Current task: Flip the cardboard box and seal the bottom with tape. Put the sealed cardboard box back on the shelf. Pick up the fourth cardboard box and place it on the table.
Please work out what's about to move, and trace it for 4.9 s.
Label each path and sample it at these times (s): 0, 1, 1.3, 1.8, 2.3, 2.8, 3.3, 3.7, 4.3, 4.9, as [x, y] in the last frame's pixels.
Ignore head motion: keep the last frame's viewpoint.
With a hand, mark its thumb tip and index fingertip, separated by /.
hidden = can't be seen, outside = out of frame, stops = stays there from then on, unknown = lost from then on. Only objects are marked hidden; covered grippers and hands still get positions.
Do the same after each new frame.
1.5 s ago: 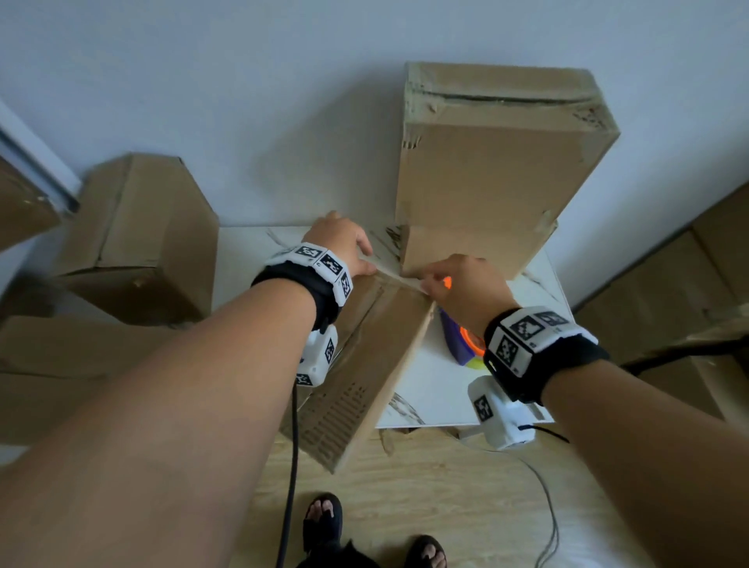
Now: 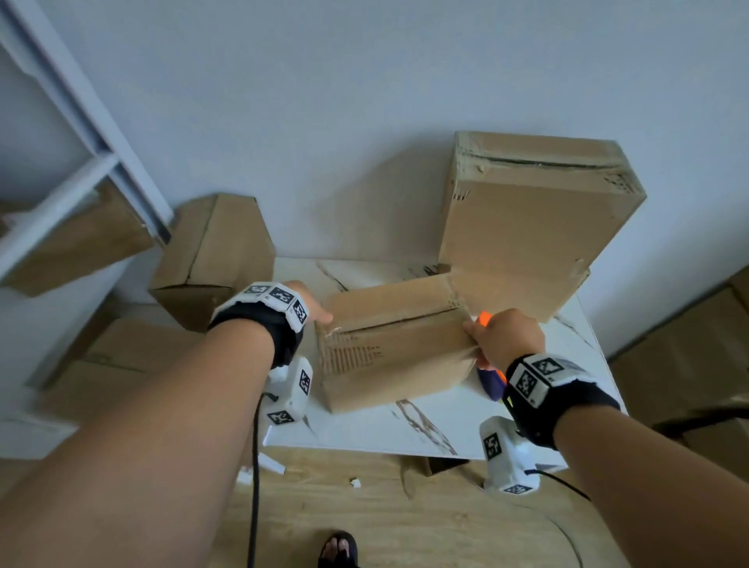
small cardboard box with printed text: [396, 342] [387, 267] [385, 248] stops
small brown cardboard box: [123, 363] [123, 363] [123, 363] [123, 363] [123, 363] [234, 390] [360, 363] [381, 356] stops
orange and purple tape dispenser: [489, 369] [489, 369] [489, 369] [489, 369] [489, 369] [489, 369] [489, 369] [489, 369] [497, 349] [517, 331]
right hand: [468, 319]/[483, 347] [467, 202]/[471, 178] [416, 283]/[412, 266] [371, 290]/[364, 291] [241, 340]/[249, 333] [243, 382]/[272, 346] [407, 351]/[428, 321] [492, 326]/[485, 322] [478, 377]/[493, 369] [531, 322]/[535, 326]

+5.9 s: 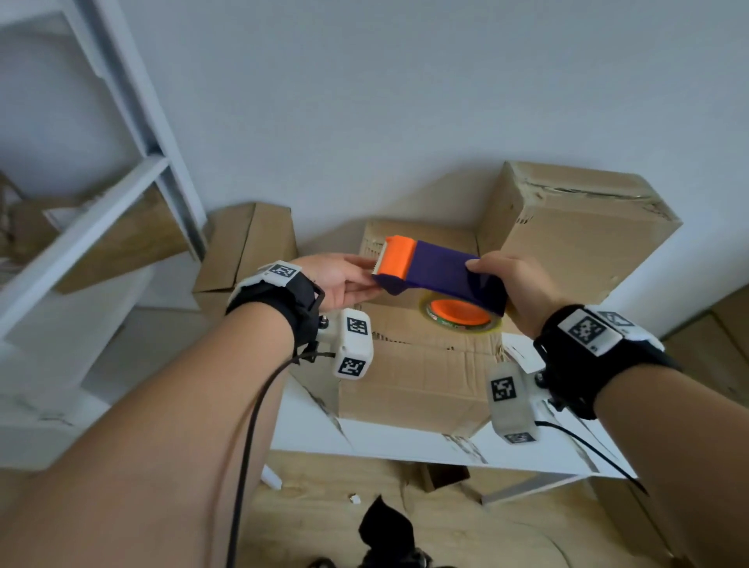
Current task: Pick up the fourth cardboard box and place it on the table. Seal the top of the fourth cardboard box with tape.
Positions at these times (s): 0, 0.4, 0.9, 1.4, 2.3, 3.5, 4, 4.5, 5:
small brown cardboard box: [418, 365] [418, 365] [418, 365] [418, 365] [418, 365] [409, 369] [417, 366] [413, 363] [405, 355]
orange and purple tape dispenser: [442, 282] [416, 307] [396, 305] [426, 325] [424, 332] [406, 331] [444, 344] [437, 343] [423, 334]
left hand: [375, 282]/[385, 269] [353, 313]/[358, 316] [333, 311]/[332, 314] [329, 329]/[323, 331] [355, 350]/[348, 352] [353, 308]/[347, 309] [352, 308]/[347, 310] [367, 323]/[341, 313] [361, 306]/[334, 305]
right hand: [462, 266]/[476, 279] [424, 285]/[438, 297] [411, 314]/[378, 273] [435, 335]/[403, 297] [431, 334]/[396, 304] [410, 331]/[378, 294] [440, 345]/[416, 326] [427, 337]/[413, 328] [411, 330]/[399, 320]

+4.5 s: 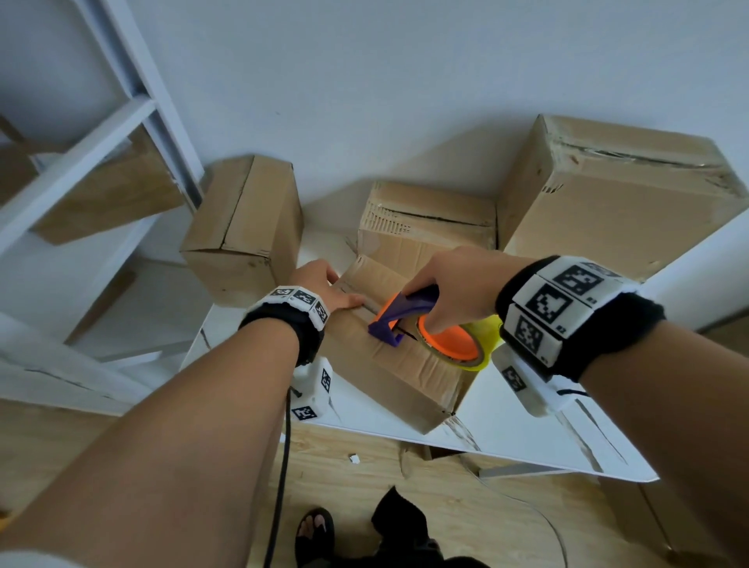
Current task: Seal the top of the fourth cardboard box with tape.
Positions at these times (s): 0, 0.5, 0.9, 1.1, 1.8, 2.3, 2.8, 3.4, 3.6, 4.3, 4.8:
small brown cardboard box: [396, 349] [389, 340] [386, 338] [390, 339] [386, 334] [386, 332] [388, 338] [403, 355] [409, 360] [418, 369] [436, 364]
orange and purple tape dispenser: [429, 327] [414, 316] [406, 313] [415, 318] [466, 343] [468, 344] [459, 342] [478, 343] [477, 342] [499, 362] [568, 392]
left hand: [362, 296]/[335, 283] [358, 277]/[329, 274] [356, 280]/[336, 258] [339, 265]/[339, 264] [340, 266]/[344, 263] [330, 270]/[342, 268] [384, 320]/[365, 303] [378, 363]/[406, 277] [383, 381]/[434, 298] [376, 379]/[434, 300] [377, 376]/[436, 299]
right hand: [419, 319]/[407, 307] [402, 310]/[392, 296] [392, 304]/[382, 293] [399, 309]/[386, 298] [450, 336]/[435, 322] [463, 337]/[444, 328] [456, 333]/[433, 325] [467, 334]/[440, 322] [467, 336]/[442, 324] [503, 359]/[469, 342] [574, 394]/[515, 363]

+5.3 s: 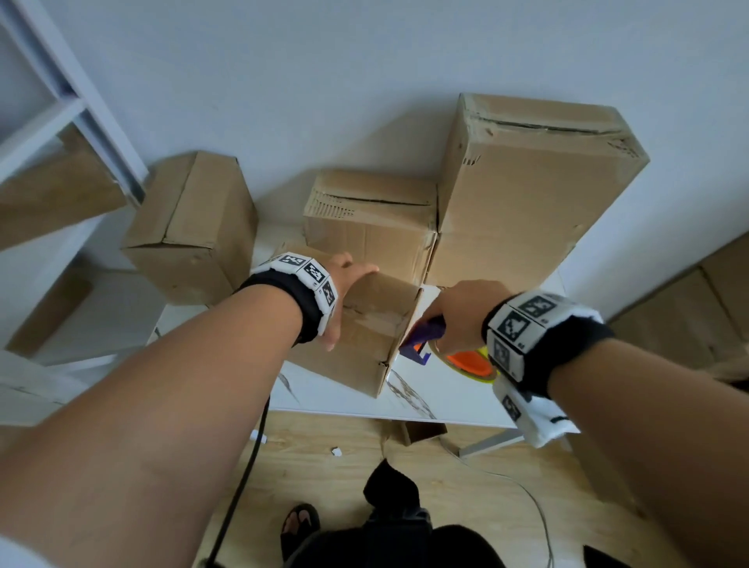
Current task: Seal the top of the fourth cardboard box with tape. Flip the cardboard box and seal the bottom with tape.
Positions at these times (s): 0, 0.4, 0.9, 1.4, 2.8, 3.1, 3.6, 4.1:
small brown cardboard box: [351, 326] [331, 318] [340, 310] [338, 312] [307, 327] stops
orange and purple tape dispenser: [448, 347] [446, 303] [447, 310] [435, 299] [421, 228] [405, 233] [376, 280] [355, 279]
left hand: [322, 354]/[370, 272] [366, 306]/[333, 266] [392, 306]/[353, 280] [377, 311]/[348, 282] [365, 221]/[373, 217] [353, 218]/[358, 222] [331, 255]/[328, 257] [301, 268]/[305, 271]
right hand: [434, 340]/[427, 335] [444, 327]/[448, 298] [446, 334]/[451, 312] [434, 319]/[440, 294] [419, 246]/[433, 200] [404, 254]/[423, 207] [394, 282]/[394, 285] [375, 277]/[372, 273]

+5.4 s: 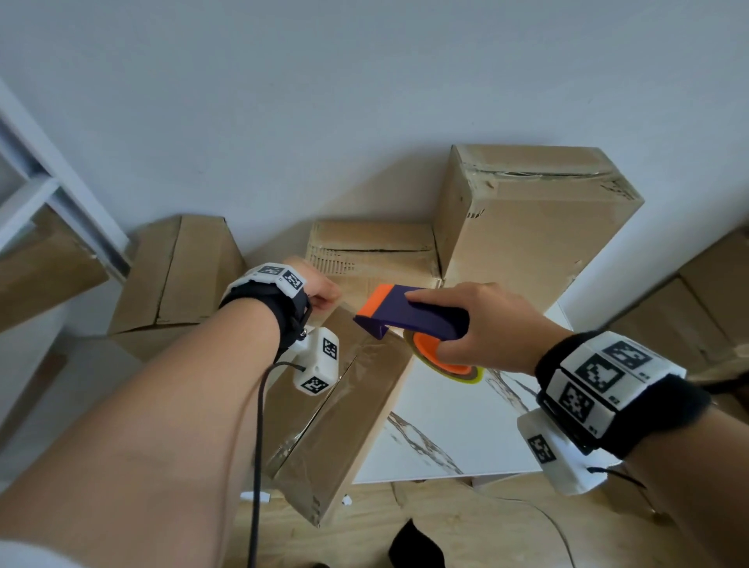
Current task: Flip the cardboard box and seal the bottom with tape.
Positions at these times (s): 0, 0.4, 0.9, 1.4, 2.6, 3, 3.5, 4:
small brown cardboard box: [334, 412] [339, 413] [341, 411] [347, 408] [362, 415] [363, 417] [359, 411] [363, 417]
orange and purple tape dispenser: [421, 326] [420, 326] [411, 324] [412, 323] [535, 378] [524, 376] [504, 363] [478, 346]
left hand: [338, 298]/[334, 299] [345, 298]/[324, 298] [349, 302]/[330, 300] [351, 304]/[331, 296] [358, 310]/[342, 307] stops
right hand: [433, 339]/[402, 291] [414, 335]/[391, 302] [409, 335]/[392, 311] [409, 332]/[392, 310] [491, 366]/[452, 328] [484, 361]/[447, 338] [475, 339]/[438, 326] [467, 324]/[446, 316]

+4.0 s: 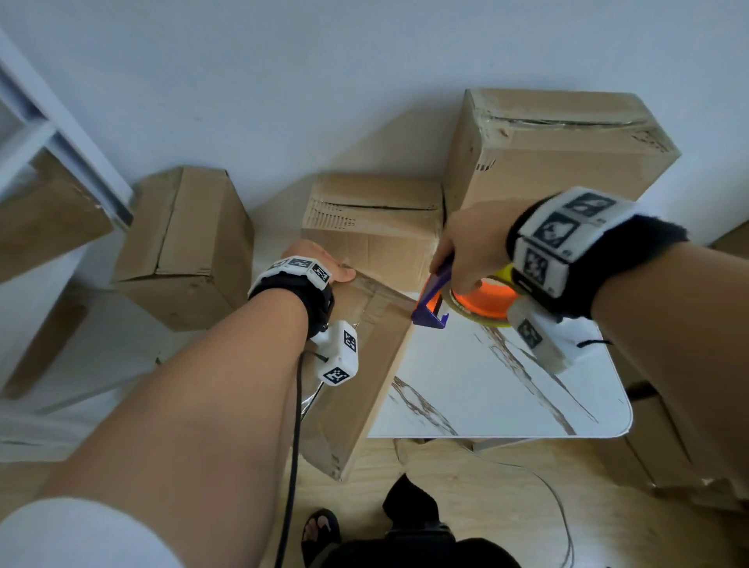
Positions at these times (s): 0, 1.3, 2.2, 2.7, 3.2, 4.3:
small brown cardboard box: [353, 372] [357, 369] [364, 361] [349, 351] [335, 342] [379, 342]
orange and purple tape dispenser: [466, 297] [442, 324] stops
left hand: [359, 270]/[334, 268] [354, 276]/[350, 276] [304, 285]/[287, 288] unknown
right hand: [467, 284]/[447, 277] [388, 289]/[380, 274] [421, 281]/[427, 297] [424, 323]/[445, 344] [424, 302]/[421, 281] [426, 294]/[448, 324]

